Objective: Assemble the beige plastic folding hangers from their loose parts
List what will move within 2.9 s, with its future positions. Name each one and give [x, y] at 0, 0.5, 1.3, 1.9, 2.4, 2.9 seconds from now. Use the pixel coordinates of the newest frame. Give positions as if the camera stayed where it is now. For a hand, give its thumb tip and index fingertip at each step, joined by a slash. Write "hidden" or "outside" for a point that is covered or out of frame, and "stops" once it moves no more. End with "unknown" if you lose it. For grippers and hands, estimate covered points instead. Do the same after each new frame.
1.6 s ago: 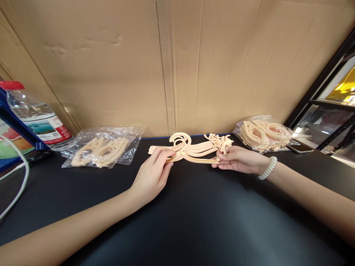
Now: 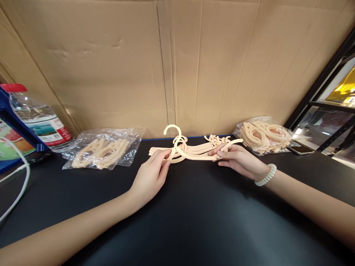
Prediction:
beige plastic hanger body: [177, 150] [176, 149] [184, 178] [184, 181] stops
small beige hanger end piece: [227, 147] [229, 146] [238, 173] hidden hidden [234, 171]
left hand: [169, 161]/[174, 155] [167, 161]/[171, 152] [170, 182]/[168, 186] [184, 184]/[175, 162] [178, 169]/[173, 156] [164, 152]/[163, 152]
right hand: [217, 152]/[217, 154] [231, 145]/[230, 146] [240, 173]/[243, 172] [212, 173]/[202, 159] [212, 170]/[203, 153] [231, 137]/[226, 134]

